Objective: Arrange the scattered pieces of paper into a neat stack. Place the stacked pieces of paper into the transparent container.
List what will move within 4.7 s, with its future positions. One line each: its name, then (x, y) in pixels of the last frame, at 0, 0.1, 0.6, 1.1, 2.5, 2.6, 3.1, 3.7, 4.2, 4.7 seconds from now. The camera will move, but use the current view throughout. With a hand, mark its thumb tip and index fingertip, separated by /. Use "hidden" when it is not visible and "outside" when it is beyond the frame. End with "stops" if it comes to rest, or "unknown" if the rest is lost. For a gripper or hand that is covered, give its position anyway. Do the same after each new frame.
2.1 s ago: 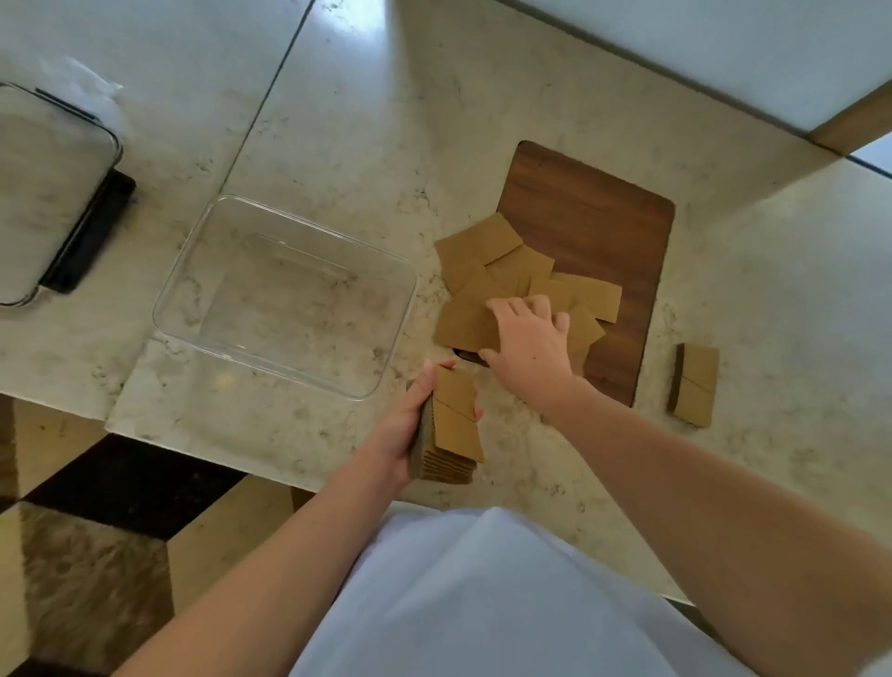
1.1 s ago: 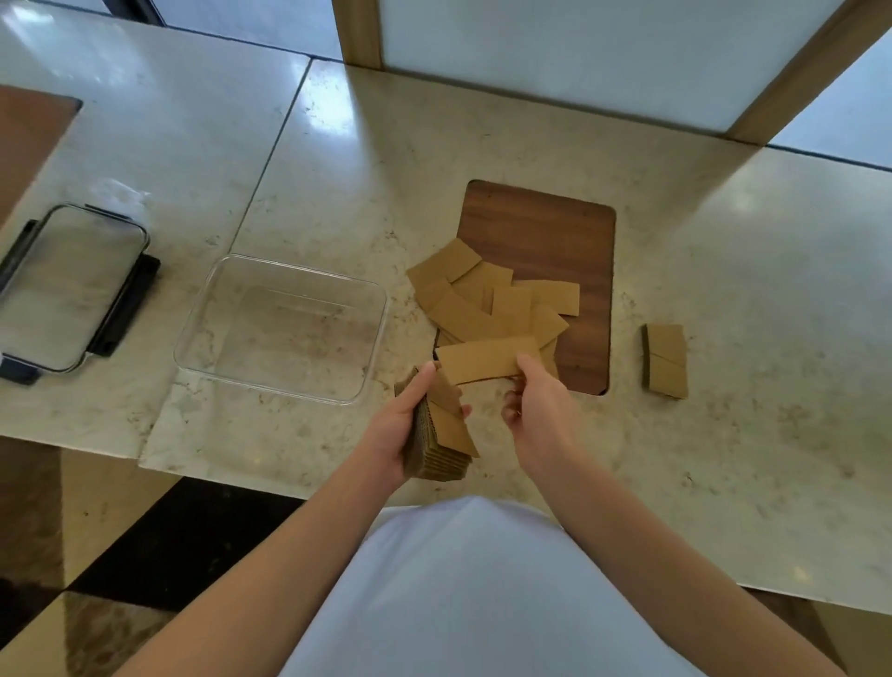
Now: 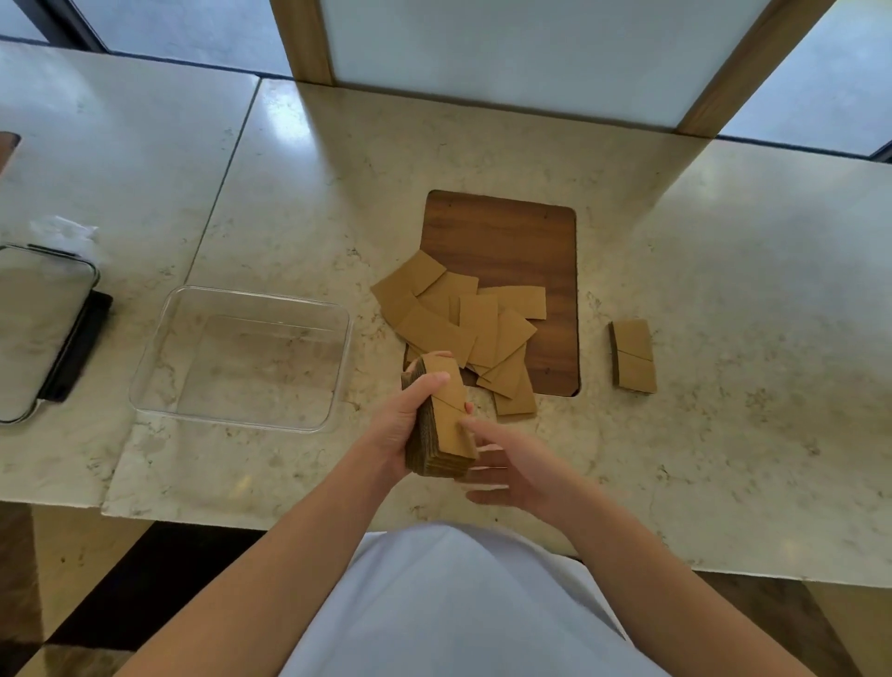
stack of brown paper sleeves: (440, 416) (473, 407) (619, 367) (654, 318) (649, 344) stops
stack of brown paper sleeves: hidden hidden hidden hidden hidden hidden hidden (459, 387) (438, 403) (448, 393)
brown paper sleeve: (510, 338) (510, 338) (510, 338) (510, 338) (510, 338) (510, 338) (510, 338) (510, 338) (489, 337) (495, 341)
left hand: (457, 383)/(458, 369) (488, 374)/(491, 358) (623, 336)/(587, 343) (681, 310)/(640, 326) (468, 395)/(479, 407) (444, 383)/(457, 402) (447, 330)/(474, 365) (455, 349)/(477, 335) (428, 352)/(455, 352) (444, 348)/(463, 351)
right hand: (457, 421)/(452, 448) (483, 409)/(467, 419) (627, 364)/(617, 364) (648, 332)/(638, 345) (506, 330)/(521, 327) (481, 321)/(504, 320) (490, 312)/(494, 312) (489, 398)/(483, 396) (491, 326)/(531, 305) (498, 329)/(503, 322)

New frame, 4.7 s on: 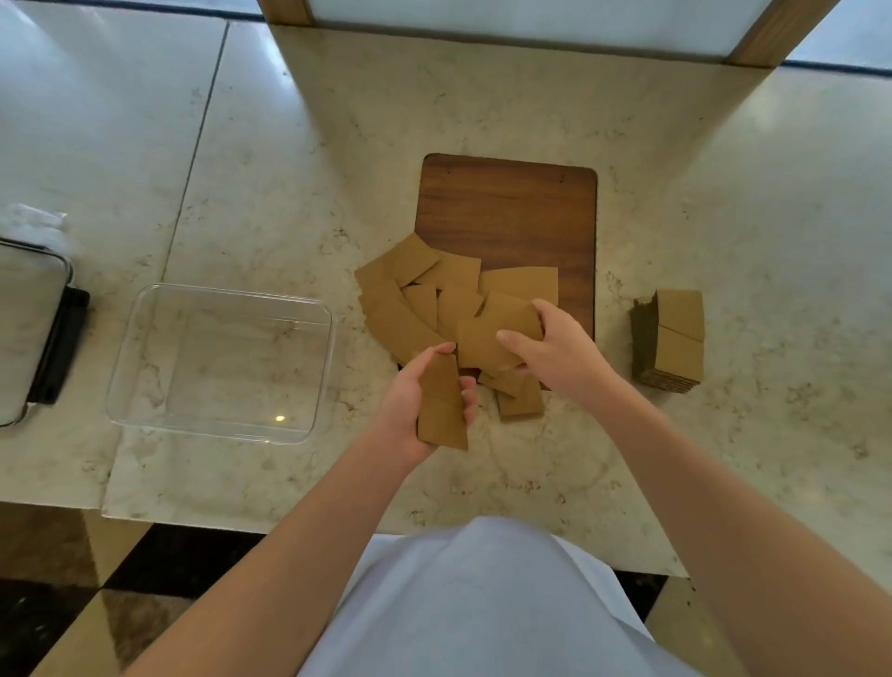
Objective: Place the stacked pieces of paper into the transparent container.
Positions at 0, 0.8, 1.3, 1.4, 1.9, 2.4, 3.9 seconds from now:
stack of brown paper sleeves: (442, 402) (451, 424) (443, 408) (442, 408) (461, 411) (435, 417) (455, 413)
brown paper sleeve: hidden hidden hidden hidden hidden (496, 359) (512, 376)
left hand: (437, 352)/(459, 354) (445, 365)/(464, 375) (434, 350)/(455, 356) (430, 351)/(455, 359) (469, 361)/(478, 357) (428, 359)/(451, 363) (446, 356)/(469, 369)
right hand: (497, 332)/(505, 320) (486, 347)/(507, 311) (477, 338)/(507, 315) (496, 332)/(512, 328) (483, 381)/(481, 360) (488, 365)/(508, 316) (483, 352)/(523, 323)

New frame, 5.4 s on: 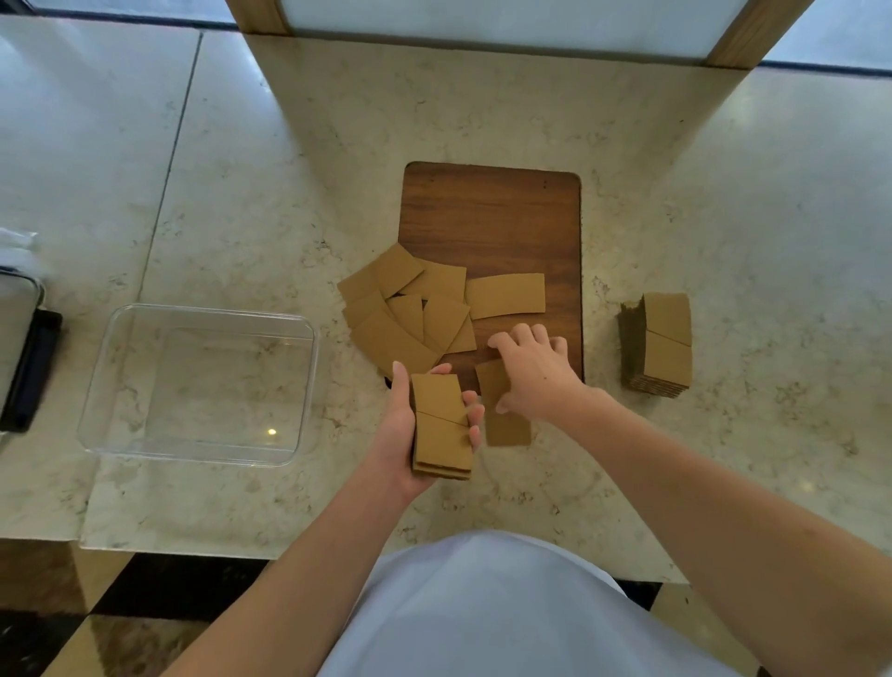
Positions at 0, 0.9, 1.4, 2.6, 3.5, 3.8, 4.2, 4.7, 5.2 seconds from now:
stack of brown paper sleeves: (440, 424) (454, 438) (455, 425) (448, 421) (399, 401) (386, 429) (387, 435) (421, 444) (428, 438)
brown paper sleeve: (503, 403) (522, 365) hidden hidden hidden hidden hidden hidden hidden
brown paper sleeve: (506, 295) (506, 295) (506, 295) (510, 318) hidden hidden hidden hidden hidden
brown paper sleeve: (390, 343) (390, 343) (390, 343) (390, 343) (390, 343) (390, 343) (418, 358) (478, 352) (476, 367)
left hand: (402, 364)/(456, 372) (427, 373)/(472, 385) (446, 361)/(468, 365) (435, 355)/(460, 364) (354, 347)/(402, 346) (345, 374)/(391, 373) (350, 375)/(392, 381) (395, 378)/(431, 389) (405, 368)/(440, 379)
right hand: (495, 404)/(492, 340) (532, 359)/(518, 344) (514, 330)/(511, 304) (493, 335)/(492, 323) (390, 341)/(412, 323) (391, 363)/(418, 335) (408, 365)/(412, 359) (485, 357)/(494, 367) (498, 370)/(488, 372)

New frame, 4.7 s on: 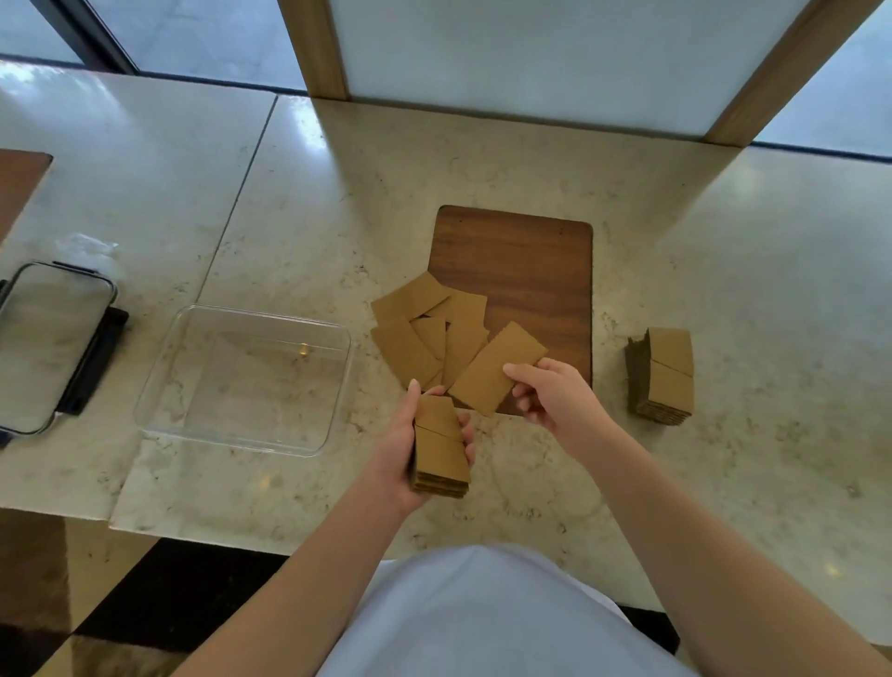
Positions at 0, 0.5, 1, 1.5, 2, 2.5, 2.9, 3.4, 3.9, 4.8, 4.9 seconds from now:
stack of brown paper sleeves: (440, 445) (448, 438) (443, 434) (405, 431) (409, 441) (434, 462) (445, 447) (428, 427) (409, 424) (408, 416) (401, 418)
brown paper sleeve: (498, 367) (495, 379) (443, 425) hidden hidden hidden hidden hidden hidden hidden hidden
brown paper sleeve: (404, 352) (404, 352) (404, 352) (404, 352) (437, 352) (494, 362) (495, 394) (439, 409) hidden hidden hidden
left hand: (423, 382)/(453, 396) (434, 371)/(463, 386) (452, 397)/(442, 376) (401, 383)/(415, 373) (406, 389)/(425, 385) (444, 417)/(454, 403) (454, 397)/(453, 383) (458, 396)/(436, 358) (371, 364)/(410, 375) (369, 355)/(403, 368) (389, 363)/(401, 367)
right hand: (505, 368)/(512, 378) (517, 378)/(507, 380) (469, 388)/(471, 425) (409, 363)/(435, 336) (432, 361)/(434, 354) (497, 359)/(494, 358) (514, 401)/(492, 401) (444, 443)/(457, 488) (421, 337)/(452, 337) (432, 361)/(454, 344) (435, 362)/(461, 344)

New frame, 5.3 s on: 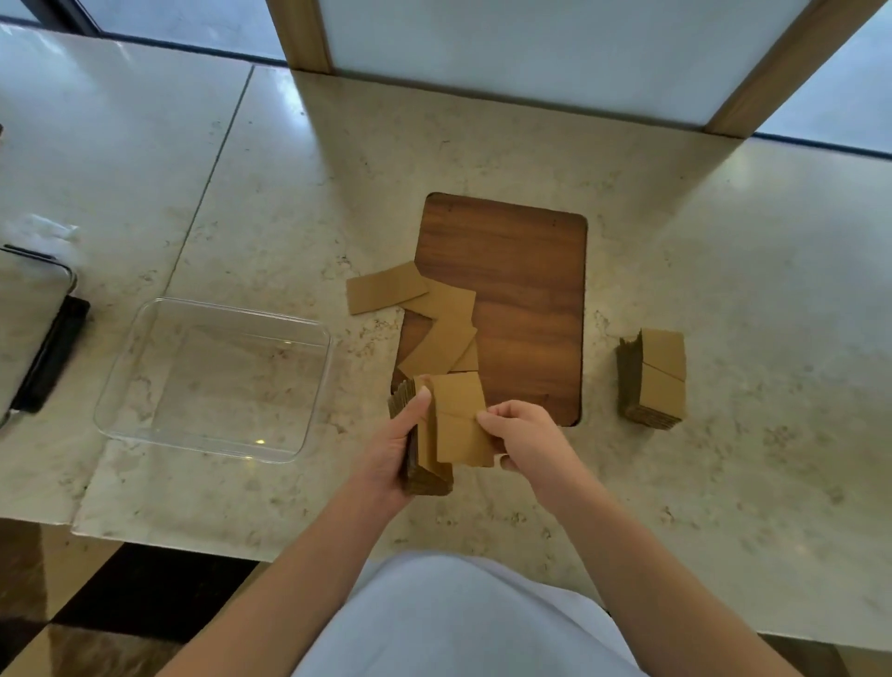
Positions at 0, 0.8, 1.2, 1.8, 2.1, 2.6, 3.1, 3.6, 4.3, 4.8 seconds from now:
stack of brown paper sleeves: (422, 444) (398, 423) (403, 427) (422, 415) (407, 386) (408, 404) (446, 468) (412, 430) (407, 416) (399, 413)
brown paper sleeve: (438, 348) (424, 350) (444, 328) (419, 394) hidden hidden hidden hidden hidden hidden
brown paper sleeve: (442, 302) (442, 302) (442, 302) (442, 302) (442, 302) (443, 318) (454, 454) hidden hidden hidden
brown paper sleeve: (467, 357) (467, 357) (467, 357) (467, 357) (467, 357) (467, 357) (467, 357) (453, 333) (422, 359) (410, 367)
left hand: (434, 394)/(448, 390) (399, 379)/(401, 369) (403, 372)/(415, 371) (443, 373)/(453, 373) (423, 340)/(424, 335) (416, 353)/(425, 358) (464, 393)/(494, 423) (403, 369)/(440, 371) (396, 352)/(414, 366) (410, 360)/(424, 367)
right hand: (480, 413)/(481, 426) (429, 351)/(461, 316) (462, 313)/(471, 307) (413, 378)/(420, 354) (442, 299)/(460, 266) (446, 321)/(456, 320) (445, 428)/(449, 407) (456, 368)/(451, 299) (454, 362)/(442, 374) (423, 385)/(415, 410)

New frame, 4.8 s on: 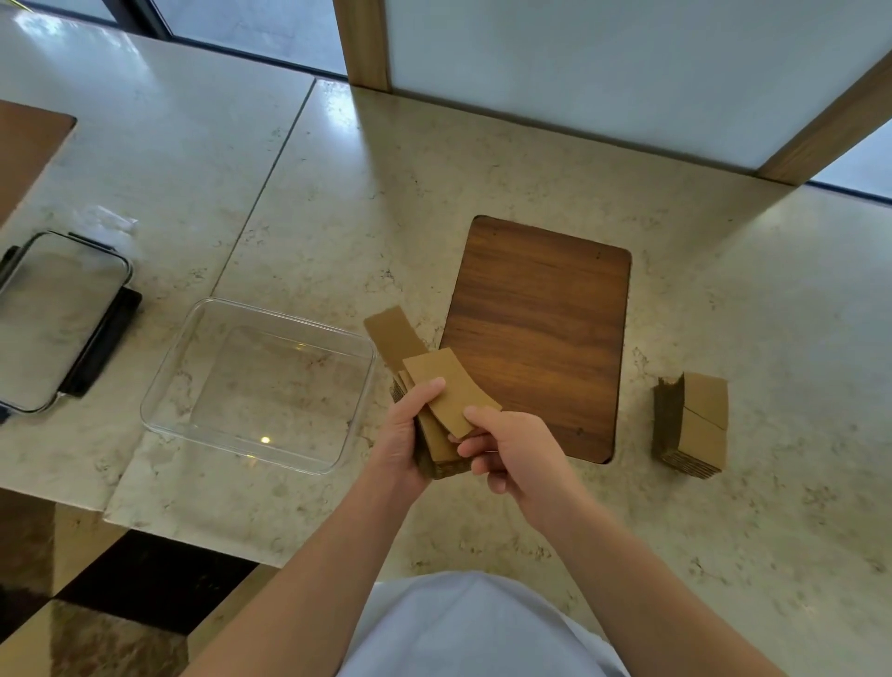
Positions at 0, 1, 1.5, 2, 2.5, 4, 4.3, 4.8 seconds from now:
stack of brown paper sleeves: (436, 437) (458, 450) (440, 430) (436, 425) (412, 448) (459, 511) (459, 516) (442, 501)
brown paper sleeve: (452, 392) (466, 426) (445, 415) (437, 417) hidden hidden hidden hidden
brown paper sleeve: (394, 336) (394, 336) (394, 336) (394, 336) (394, 336) (541, 487) (529, 493) (479, 524)
left hand: (453, 385)/(462, 392) (474, 399)/(491, 404) (428, 376)/(479, 392) (417, 370)/(449, 371) (400, 395)/(416, 397) (465, 443)/(479, 449) (467, 449)/(475, 432) (461, 440)/(474, 421)
right hand: (465, 413)/(456, 437) (459, 381)/(470, 370) (430, 426)/(431, 398) (416, 467)/(425, 426) (404, 348)/(431, 326) (568, 460)/(563, 478) (538, 491)/(551, 481) (499, 503)/(515, 518)

